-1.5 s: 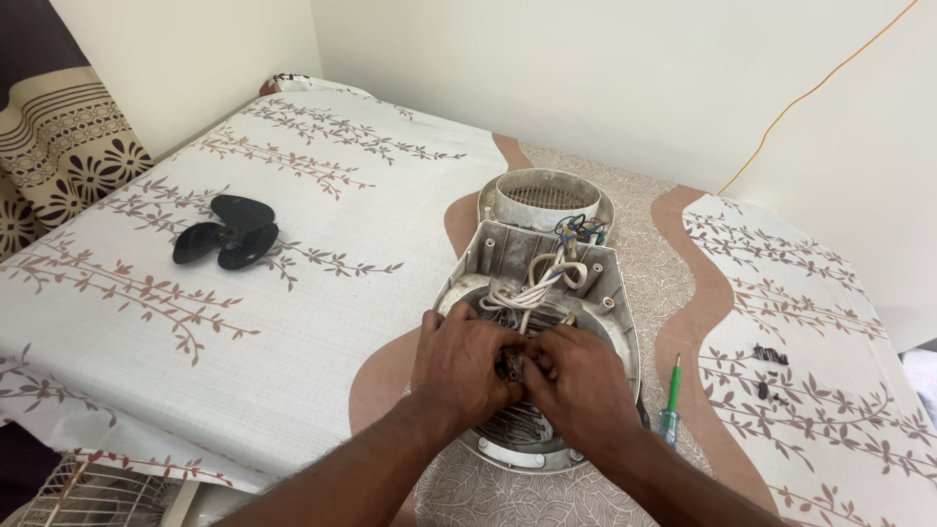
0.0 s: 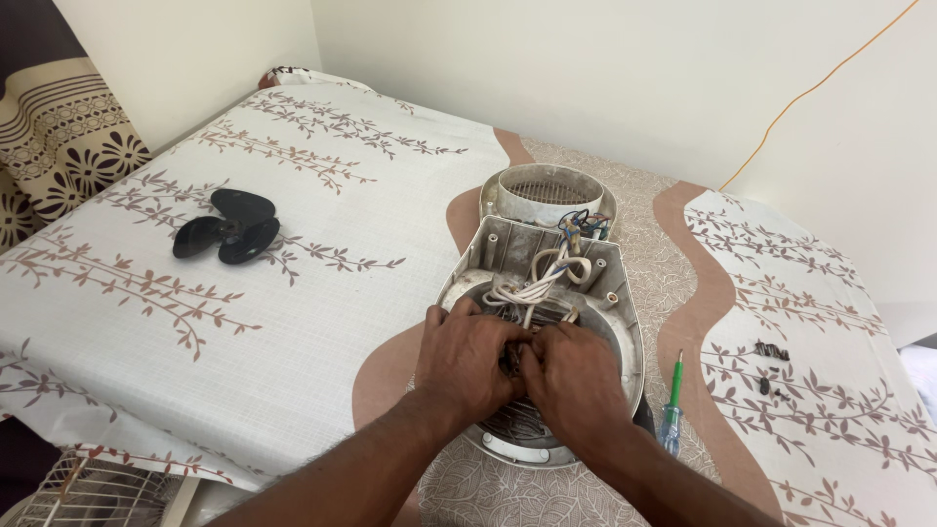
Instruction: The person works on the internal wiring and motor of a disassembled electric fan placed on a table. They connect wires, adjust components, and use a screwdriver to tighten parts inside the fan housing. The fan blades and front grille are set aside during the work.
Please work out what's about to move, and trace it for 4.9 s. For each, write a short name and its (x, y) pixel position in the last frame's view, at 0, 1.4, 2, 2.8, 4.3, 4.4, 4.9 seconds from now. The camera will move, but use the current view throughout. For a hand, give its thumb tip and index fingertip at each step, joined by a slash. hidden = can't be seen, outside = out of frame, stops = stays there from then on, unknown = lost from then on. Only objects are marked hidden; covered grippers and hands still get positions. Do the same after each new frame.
right hand: (528, 351)/(538, 356) (536, 363)/(542, 352) (537, 362)/(543, 352) (534, 356)/(546, 355) (564, 368)/(563, 344) (565, 370)/(563, 345) (582, 358)/(582, 334)

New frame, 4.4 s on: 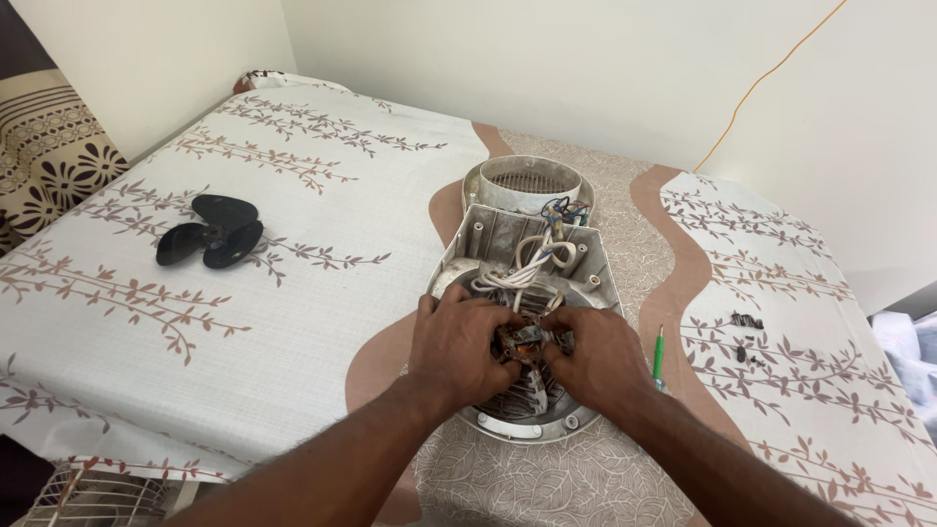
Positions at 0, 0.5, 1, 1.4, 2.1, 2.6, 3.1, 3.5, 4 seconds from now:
black-handled screwdriver: (630, 384) (630, 384) (630, 384) (630, 384) (630, 384) (643, 341) (709, 281) (742, 281) (750, 235)
left hand: (513, 372)/(512, 330) (525, 362)/(510, 331) (625, 317)/(610, 294) (633, 339)/(610, 319) (547, 349)/(549, 370) (594, 338)/(579, 333) (613, 312)/(590, 245) (586, 282)/(571, 251) (498, 345)/(458, 275)
right hand: (552, 354)/(550, 330) (568, 341)/(567, 318) (661, 334)/(664, 324) (638, 334)/(631, 328) (591, 328)/(579, 339) (597, 337)/(588, 347) (680, 292)/(663, 288) (691, 272)/(671, 236) (668, 165)/(679, 141)

